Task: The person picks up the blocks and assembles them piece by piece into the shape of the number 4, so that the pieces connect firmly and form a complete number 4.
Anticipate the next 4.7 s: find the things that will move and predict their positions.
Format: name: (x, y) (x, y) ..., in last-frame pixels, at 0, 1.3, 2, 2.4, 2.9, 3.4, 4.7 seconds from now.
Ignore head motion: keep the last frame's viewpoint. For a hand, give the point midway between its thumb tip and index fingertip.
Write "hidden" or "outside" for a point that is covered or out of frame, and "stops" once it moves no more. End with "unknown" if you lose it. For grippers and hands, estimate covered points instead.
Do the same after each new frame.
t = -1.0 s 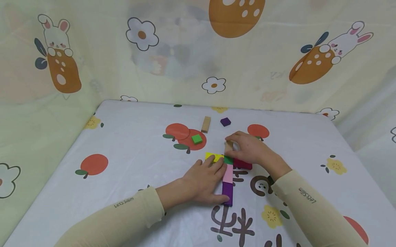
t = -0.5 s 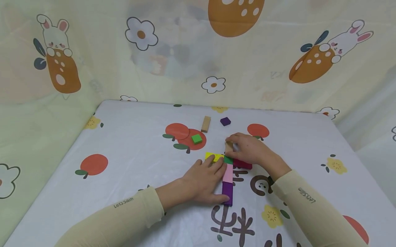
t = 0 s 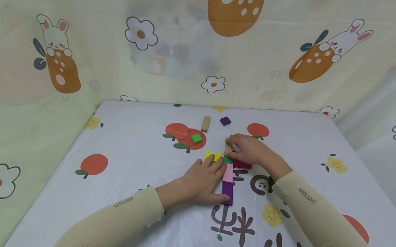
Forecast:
light green square block: (197, 139) (197, 139) (198, 140) (199, 140) (197, 140) (198, 140) (200, 149)
left hand: (233, 178) (230, 169) (216, 150) (208, 144) (204, 140) (204, 141) (206, 152)
right hand: (232, 147) (235, 161) (227, 173) (224, 179) stops

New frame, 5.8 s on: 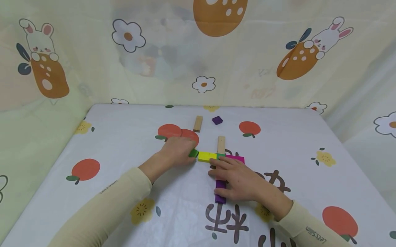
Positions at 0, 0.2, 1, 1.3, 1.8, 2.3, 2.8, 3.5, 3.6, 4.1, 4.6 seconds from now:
left hand: (199, 156) (200, 155) (205, 162) (209, 169) (211, 171) stops

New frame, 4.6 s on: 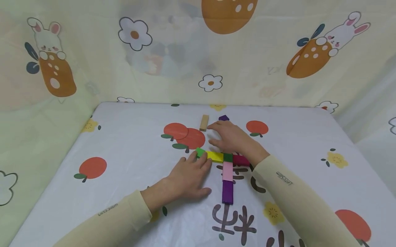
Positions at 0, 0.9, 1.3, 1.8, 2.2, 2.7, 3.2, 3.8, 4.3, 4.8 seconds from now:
plain wooden rectangular block: (204, 123) (204, 123) (203, 124) (203, 124) (203, 126) (205, 126) (205, 127) (206, 133) (205, 137) (204, 140)
right hand: (215, 135) (210, 125) (209, 125) (208, 123) (208, 124) (209, 126) (211, 125) (212, 129) (211, 133) (210, 138)

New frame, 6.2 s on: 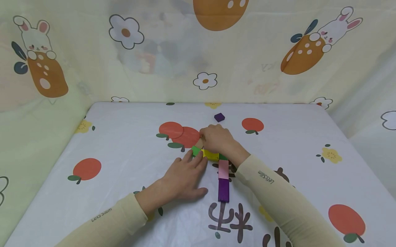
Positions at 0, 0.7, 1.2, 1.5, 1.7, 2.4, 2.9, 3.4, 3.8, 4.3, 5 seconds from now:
small dark purple square block: (219, 117) (219, 117) hidden hidden hidden (216, 117) (216, 117) (217, 117) (216, 118) (213, 119) (206, 124)
right hand: (208, 139) (210, 135) (216, 125) (217, 123) (219, 121) (220, 119) (220, 118) (224, 120) (221, 119) (218, 120) (212, 125)

